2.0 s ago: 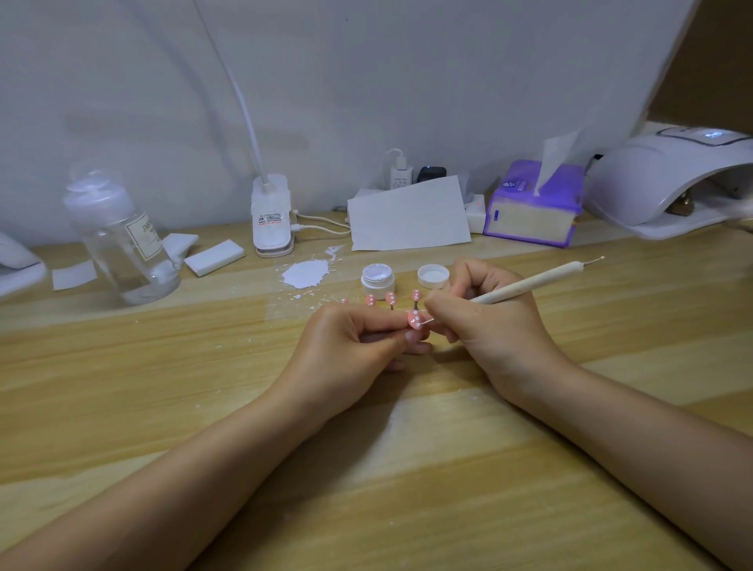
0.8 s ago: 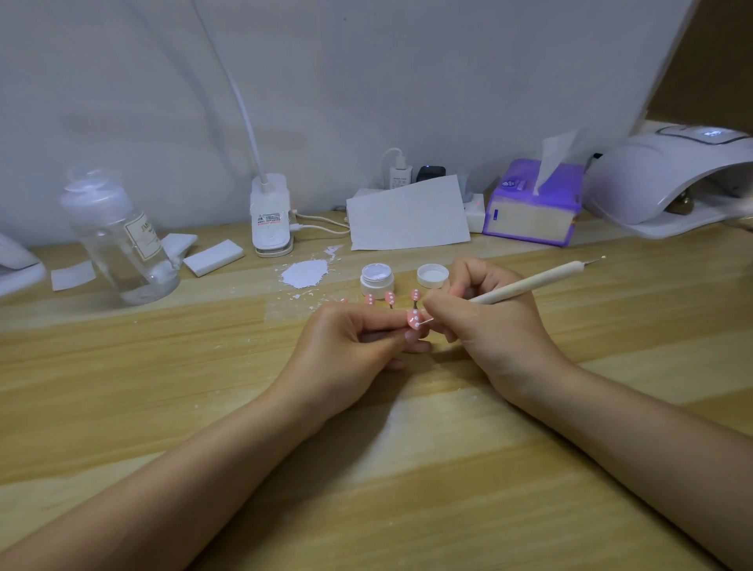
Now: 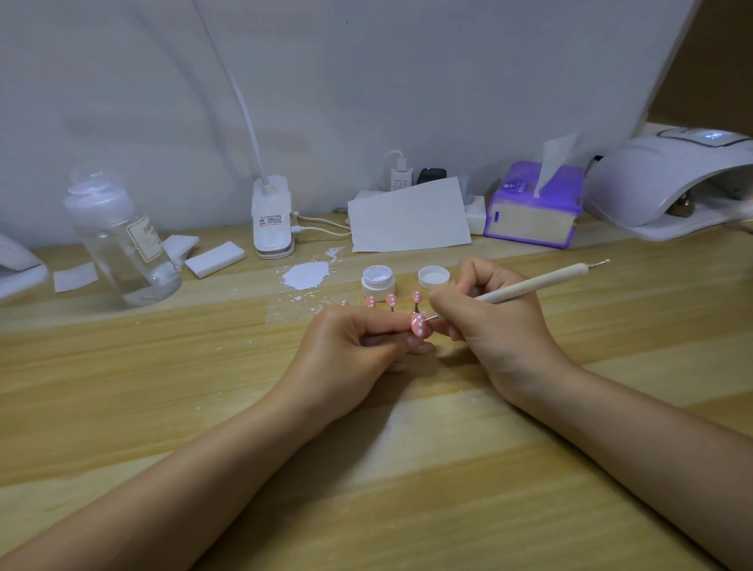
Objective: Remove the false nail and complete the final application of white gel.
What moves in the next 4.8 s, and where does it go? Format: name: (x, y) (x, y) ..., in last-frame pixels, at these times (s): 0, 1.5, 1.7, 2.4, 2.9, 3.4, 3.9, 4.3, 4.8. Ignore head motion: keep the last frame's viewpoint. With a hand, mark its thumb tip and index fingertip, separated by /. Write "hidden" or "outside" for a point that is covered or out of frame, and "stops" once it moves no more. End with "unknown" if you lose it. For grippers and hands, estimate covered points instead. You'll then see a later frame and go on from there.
white dotting tool: (518, 288) (517, 289) (517, 289) (560, 280) (487, 319) (530, 285) (513, 298) (509, 301) (544, 252)
pink dotted false nail on metal stand: (418, 325) (421, 329) (421, 329) (416, 317) (409, 306) (435, 270) (440, 294) (439, 297) (445, 303)
left hand: (420, 335)/(444, 323) (424, 338)/(449, 324) (425, 338)/(448, 325) (423, 325)/(439, 322) (411, 320)/(433, 313) (419, 311)/(426, 290) (367, 312)/(356, 242) (382, 328)/(367, 270) (373, 330)/(375, 284)
right hand: (424, 296)/(465, 306) (421, 294)/(462, 301) (422, 294)/(462, 302) (502, 206)/(448, 270) (400, 321)/(427, 279) (429, 265)/(468, 240) (433, 293)/(454, 269) (433, 299)/(450, 274) (494, 208)/(508, 204)

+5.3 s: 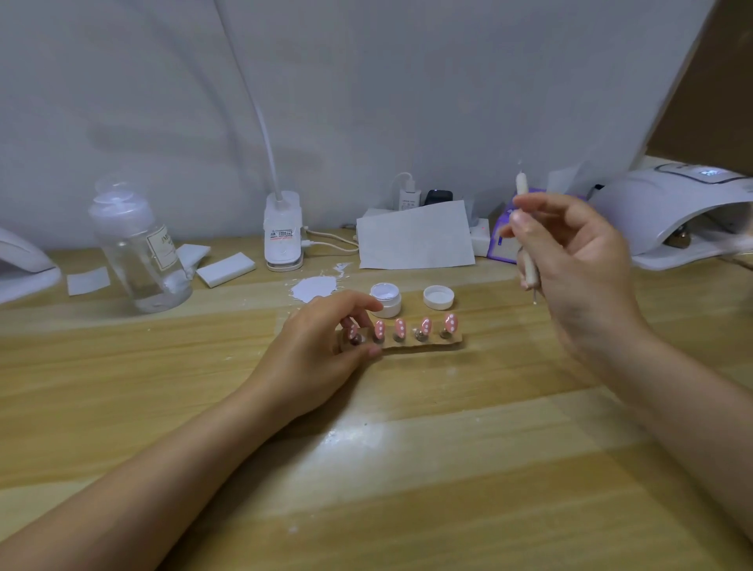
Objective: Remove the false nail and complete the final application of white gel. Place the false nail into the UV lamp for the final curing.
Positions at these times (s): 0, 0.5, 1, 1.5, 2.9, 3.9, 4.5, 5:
white dotting tool: (527, 232) (541, 280) (529, 294) (568, 278) (471, 330) stops
pink dotted false nail on metal stand: (449, 324) (449, 324) (449, 324) (451, 318) (505, 280) (634, 168) (679, 185) (705, 196)
cardboard strip with pink dotted nails: (400, 339) (401, 338) (402, 337) (403, 332) (452, 293) (665, 200) (691, 220) (703, 231)
second cardboard strip with false nails: (678, 239) (678, 239) (678, 239) (678, 239) (678, 239) (678, 239) (685, 234) (750, 243)
left hand: (380, 346)/(386, 308) (379, 347)/(388, 309) (379, 348)/(388, 312) (377, 340)/(384, 306) (427, 318)/(425, 274) (681, 241)/(709, 236) (682, 258)/(717, 247) (687, 262)/(716, 266)
right hand: (515, 206)/(516, 194) (500, 249)/(510, 286) (475, 270)/(500, 309) (530, 238)/(518, 279) (518, 290)/(502, 302) (704, 243)/(695, 246) (669, 232)/(682, 245) (699, 255)/(720, 269)

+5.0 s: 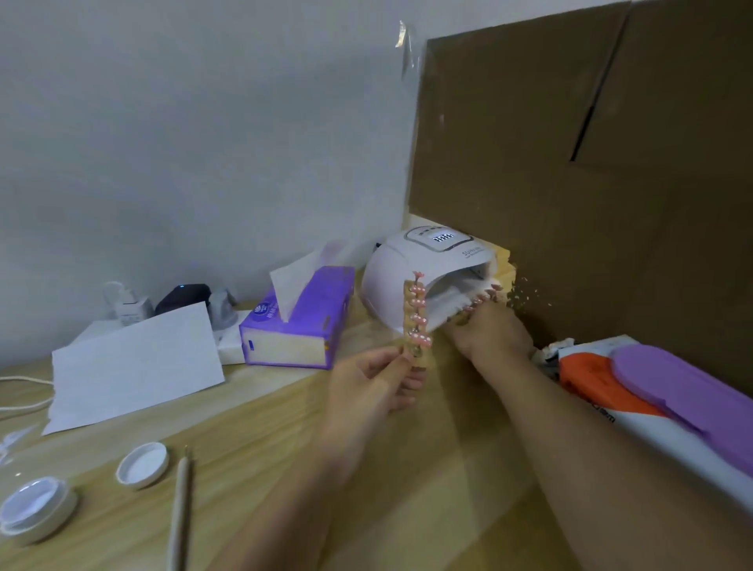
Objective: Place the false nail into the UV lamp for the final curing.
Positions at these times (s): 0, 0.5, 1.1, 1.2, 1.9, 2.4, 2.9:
pink dotted false nail on metal stand: (418, 279) (453, 303) hidden hidden hidden hidden hidden
cardboard strip with pink dotted nails: (415, 321) (447, 333) (449, 299) (452, 297) (445, 299) stops
second cardboard strip with false nails: (476, 304) (488, 301) (493, 304) (493, 303) (478, 312) stops
left hand: (414, 351)/(430, 357) (438, 352)/(444, 359) (451, 306)/(454, 315) (454, 304)/(455, 316) (399, 325)/(418, 347) (383, 324)/(405, 351) (314, 364)/(328, 419)
right hand: (448, 315)/(466, 327) (485, 304)/(486, 316) (455, 303)/(453, 308) (456, 305)/(457, 311) (448, 283)/(458, 289) (439, 240)/(424, 230) (438, 242)/(425, 218)

